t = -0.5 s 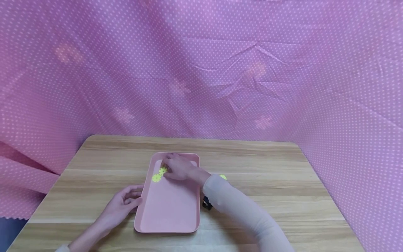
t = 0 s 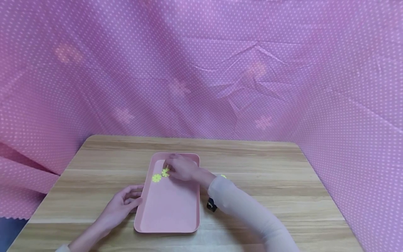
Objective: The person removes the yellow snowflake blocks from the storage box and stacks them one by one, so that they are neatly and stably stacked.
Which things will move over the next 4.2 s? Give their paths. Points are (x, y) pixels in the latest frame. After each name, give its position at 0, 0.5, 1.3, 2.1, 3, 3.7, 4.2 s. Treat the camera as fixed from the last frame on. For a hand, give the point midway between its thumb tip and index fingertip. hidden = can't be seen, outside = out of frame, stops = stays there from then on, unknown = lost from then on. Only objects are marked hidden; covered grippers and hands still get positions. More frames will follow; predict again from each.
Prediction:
yellow snowflake block: (165, 173) (167, 175) (179, 176) (205, 169) (219, 175) stops
right hand: (164, 171) (165, 172) (178, 173) (203, 167) (218, 173) stops

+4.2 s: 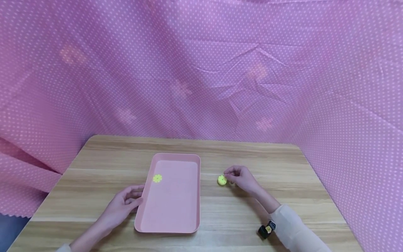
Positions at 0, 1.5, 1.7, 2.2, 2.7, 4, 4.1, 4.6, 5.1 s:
right hand: (222, 176) (176, 175) (171, 176) (161, 177) (158, 177) (158, 179) (159, 179) (162, 181) (163, 177)

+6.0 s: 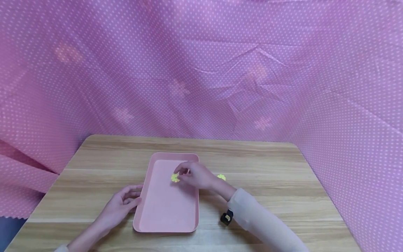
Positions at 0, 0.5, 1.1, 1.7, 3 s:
yellow snowflake block: (175, 178) (186, 169) (205, 167) (223, 171) (220, 178)
right hand: (174, 175) (185, 167) (205, 164) (223, 170) (220, 176)

